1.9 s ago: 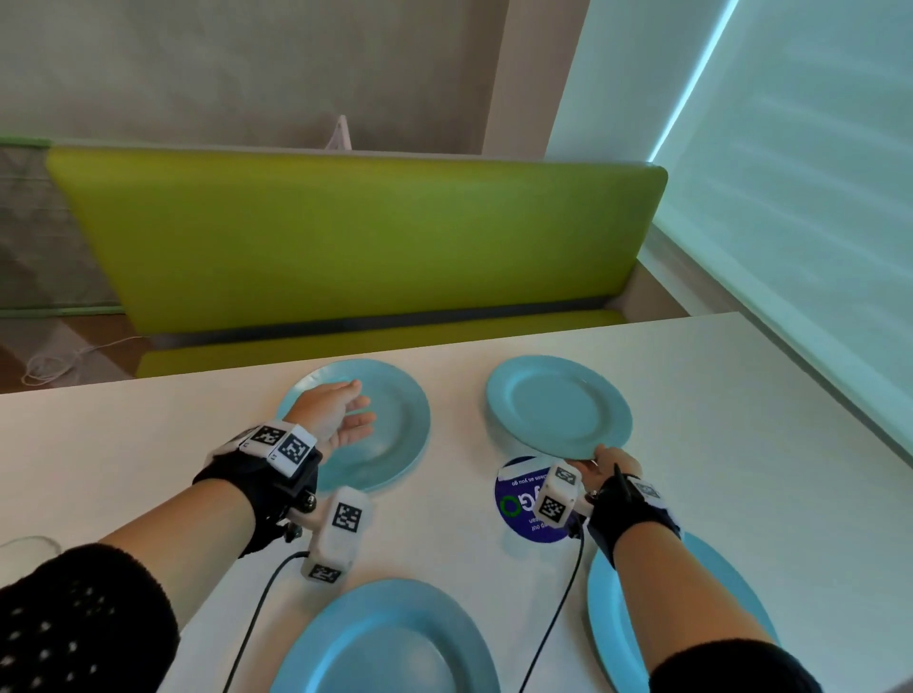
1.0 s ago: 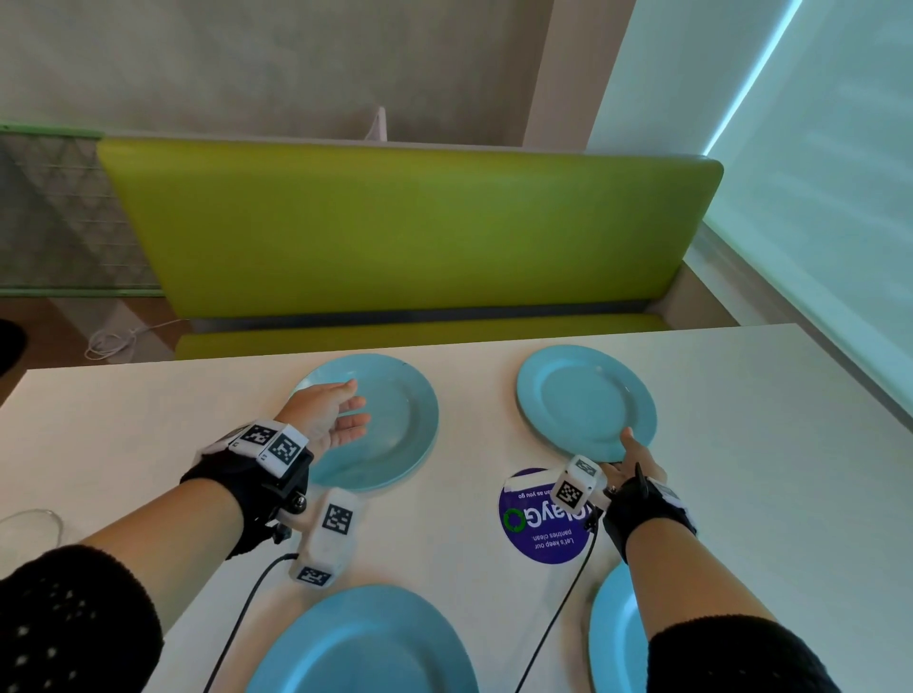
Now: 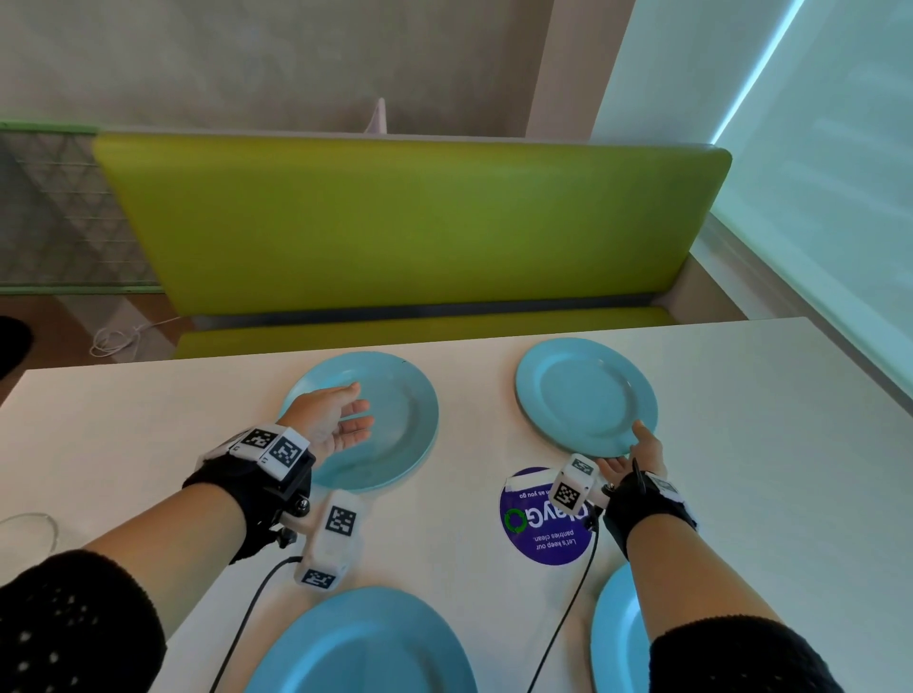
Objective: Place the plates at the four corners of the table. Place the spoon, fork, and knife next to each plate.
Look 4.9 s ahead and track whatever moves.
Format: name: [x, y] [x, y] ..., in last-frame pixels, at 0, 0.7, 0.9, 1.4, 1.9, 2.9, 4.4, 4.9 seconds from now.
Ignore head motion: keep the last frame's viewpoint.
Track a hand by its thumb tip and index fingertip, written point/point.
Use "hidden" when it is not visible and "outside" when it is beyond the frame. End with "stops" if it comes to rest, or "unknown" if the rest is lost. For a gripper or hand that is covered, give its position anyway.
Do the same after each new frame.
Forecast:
bunch of gold spoons and forks: hidden hidden hidden hidden outside outside [332, 623] [344, 616]
left hand: [361, 383]/[361, 387] [361, 402]/[363, 405] [349, 440]/[349, 443] outside outside outside [348, 635]/[342, 643] [363, 624]/[357, 628]
right hand: [626, 418]/[619, 438] [610, 454]/[609, 474] [583, 499]/[573, 515] outside outside outside outside outside

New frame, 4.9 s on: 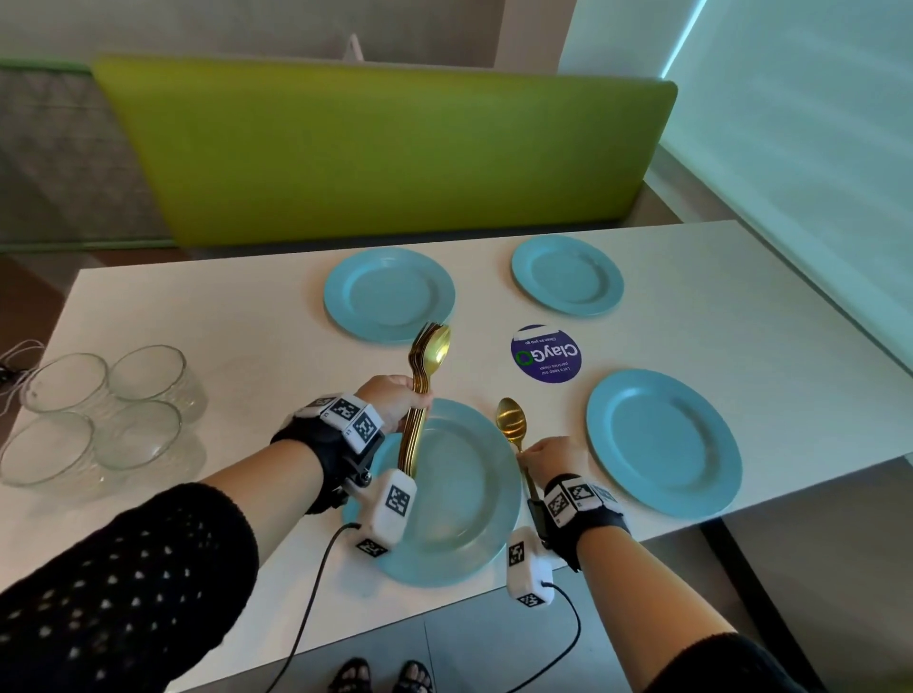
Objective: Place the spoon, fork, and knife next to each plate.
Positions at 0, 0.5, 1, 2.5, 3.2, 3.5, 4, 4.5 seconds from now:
bunch of gold spoons and forks: [419, 394] [420, 389] [468, 384] [568, 340] [574, 342] [574, 343] [580, 347] [542, 353]
gold spoon: hidden hidden hidden [716, 411] [711, 410] [711, 409] [702, 395] [702, 395]
left hand: [433, 400]/[430, 401] [434, 396]/[430, 394] [478, 396]/[476, 391] [577, 348]/[578, 342] [583, 352]/[584, 345] [584, 354]/[586, 346] [586, 362]/[590, 351] [546, 369]/[553, 367]
right hand: [519, 457]/[521, 467] [519, 456]/[516, 464] [491, 376]/[481, 392] [727, 404]/[729, 416] [720, 407]/[715, 414] [721, 407]/[712, 412] [694, 360]/[690, 365] [559, 351]/[546, 352]

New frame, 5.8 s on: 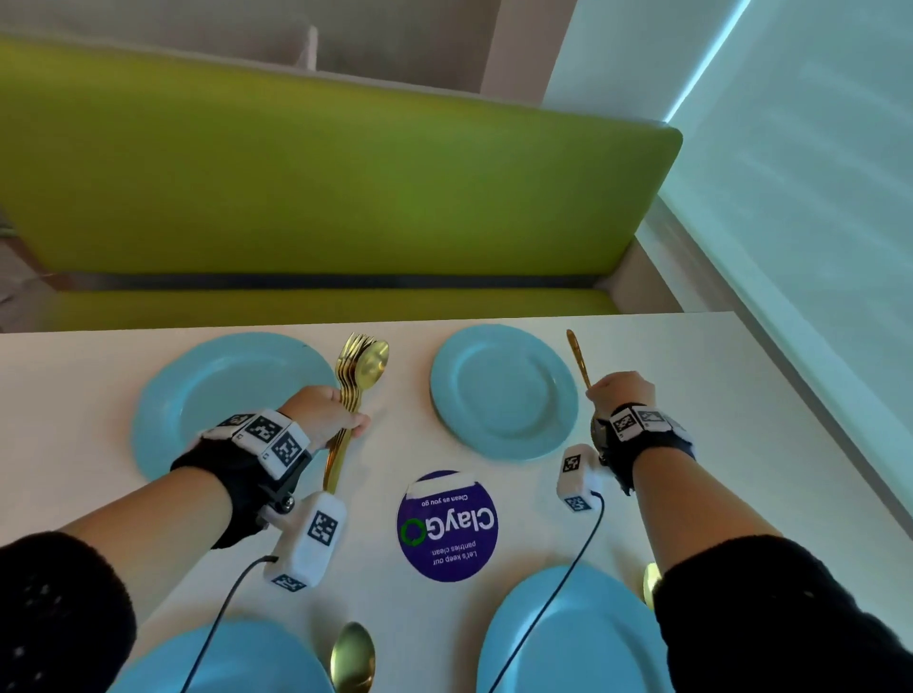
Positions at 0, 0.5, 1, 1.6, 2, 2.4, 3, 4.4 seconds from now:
bunch of gold spoons and forks: [348, 407] [365, 401] [370, 403] [370, 409] [357, 446] [254, 517] [164, 439] [207, 405]
gold spoon: hidden hidden hidden hidden [380, 450] [257, 539] [323, 448] [347, 397]
left hand: [363, 430]/[350, 419] [374, 417]/[370, 413] [381, 415]/[378, 409] [379, 422]/[379, 418] [383, 468]/[373, 465] [265, 557]/[263, 565] [196, 450]/[182, 472] [226, 407]/[224, 413]
right hand: [593, 391]/[598, 398] [599, 400]/[598, 409] [581, 387]/[583, 393] [560, 355]/[559, 360] [393, 440]/[387, 429] [281, 533]/[280, 526] [328, 455]/[331, 452] [349, 396]/[359, 393]

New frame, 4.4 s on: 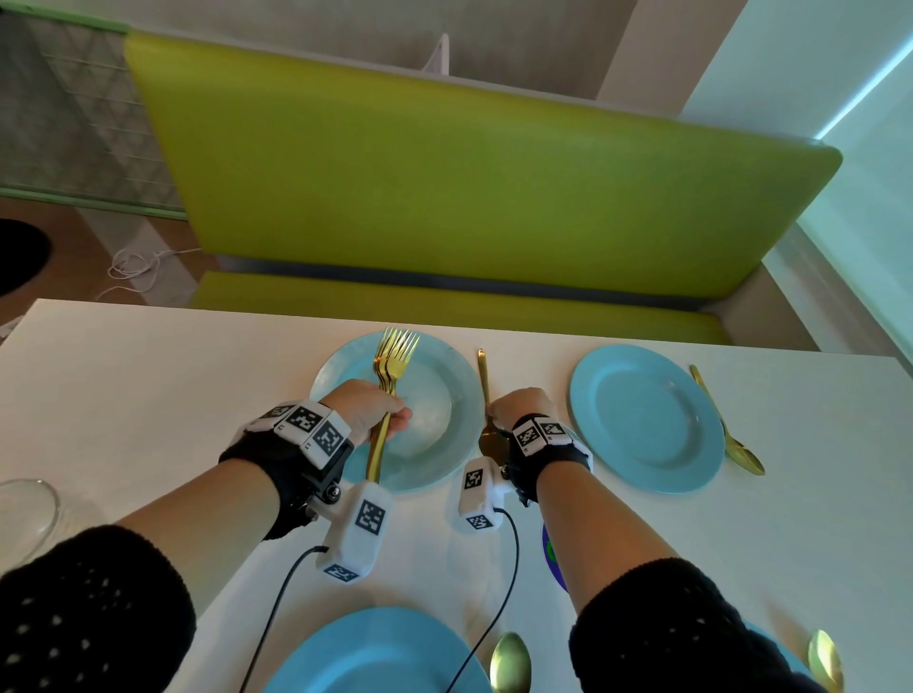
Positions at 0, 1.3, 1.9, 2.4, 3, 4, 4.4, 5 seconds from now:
bunch of gold spoons and forks: [385, 400] [413, 403] [400, 406] [403, 404] [410, 416] [134, 614] [81, 481] [125, 392]
gold fork: hidden [511, 424] [543, 410] [554, 396] [561, 403] stops
gold fork: hidden hidden hidden hidden hidden [168, 639] [193, 509] [288, 428]
left hand: [398, 403]/[402, 410] [423, 418]/[430, 419] [405, 414]/[412, 411] [409, 411]/[415, 407] [416, 430]/[422, 422] outside/[159, 647] [95, 490]/[111, 504] [133, 392]/[142, 401]
right hand: [493, 405]/[496, 401] [525, 427]/[523, 427] [560, 424]/[562, 432] [559, 412]/[569, 417] [558, 403]/[586, 407] [125, 682]/[137, 651] [196, 524]/[186, 528] [277, 432]/[287, 443]

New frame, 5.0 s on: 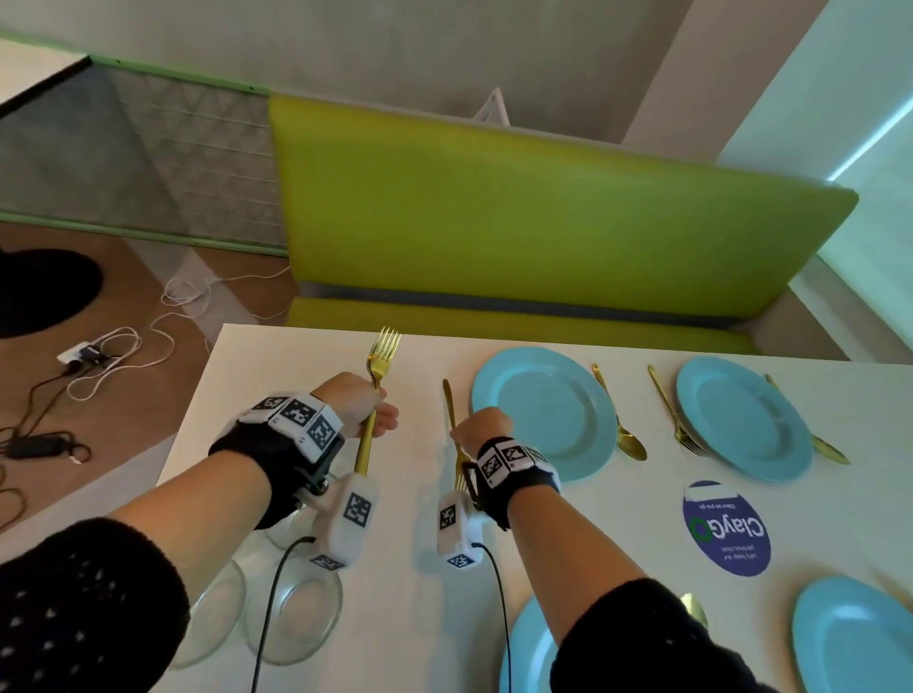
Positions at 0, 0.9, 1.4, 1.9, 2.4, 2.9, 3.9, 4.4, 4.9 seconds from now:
bunch of gold spoons and forks: [374, 397] [383, 392] [390, 404] [457, 464] outside hidden hidden hidden hidden
gold fork: [454, 432] [459, 403] stops
gold fork: hidden hidden hidden hidden hidden outside [764, 666] [781, 672] outside
gold fork: hidden hidden hidden hidden hidden [655, 679] [687, 639] [696, 643] [700, 660]
left hand: [378, 397]/[389, 404] [384, 399]/[394, 394] [391, 409]/[400, 405] [458, 473]/[466, 469] outside [650, 665]/[656, 657] [677, 628]/[682, 618] [686, 633]/[691, 624] [692, 632]/[694, 639]
right hand: [458, 434]/[464, 443] [462, 407]/[479, 409] [461, 397]/[482, 405] [474, 447]/[479, 479] outside [745, 692]/outside [771, 681]/[793, 678] [786, 684]/[817, 691] [787, 672]/[812, 679]

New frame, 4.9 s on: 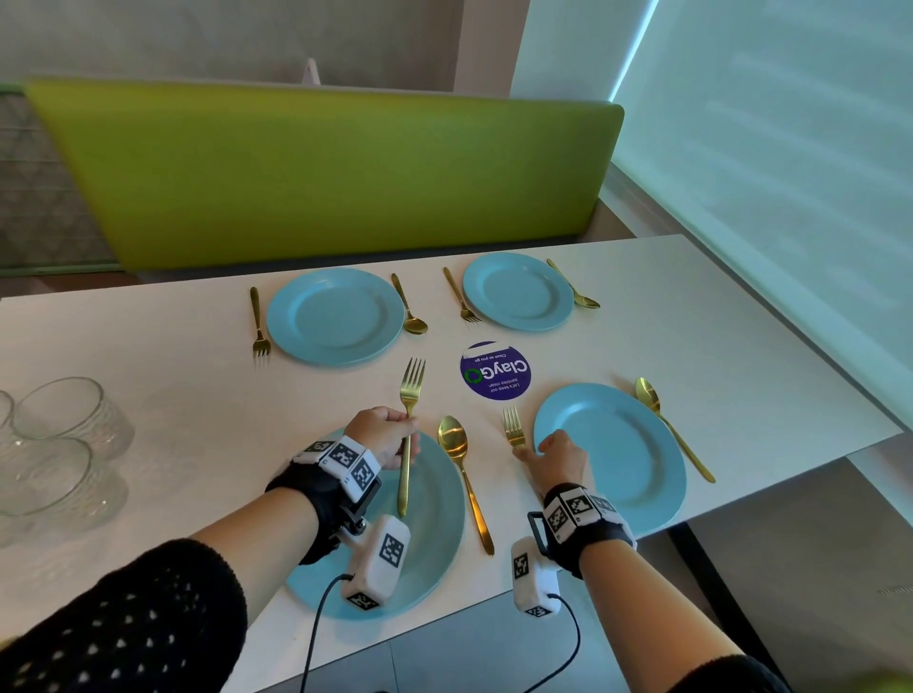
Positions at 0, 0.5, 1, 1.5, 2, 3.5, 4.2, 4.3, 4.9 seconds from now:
gold fork: [407, 433] [338, 464] [235, 551] [231, 553] [254, 538] [235, 524] stops
bunch of gold knives: [68, 646] [68, 646] [68, 646] [68, 646] [68, 646] [25, 655] [78, 591] [93, 585] [112, 539]
left hand: [417, 424]/[414, 426] [344, 446]/[346, 451] [158, 515]/[143, 527] [110, 529]/[93, 536] [113, 544]/[98, 549] outside [81, 614]/[77, 626] [99, 606]/[107, 607] [117, 555]/[127, 553]
right hand: [516, 446]/[542, 449] [349, 465]/[344, 470] [228, 559]/[245, 555] [227, 563]/[255, 554] [252, 552]/[293, 536] [134, 644]/[162, 623] [82, 602]/[79, 629] [93, 594]/[92, 608] [194, 574]/[181, 590]

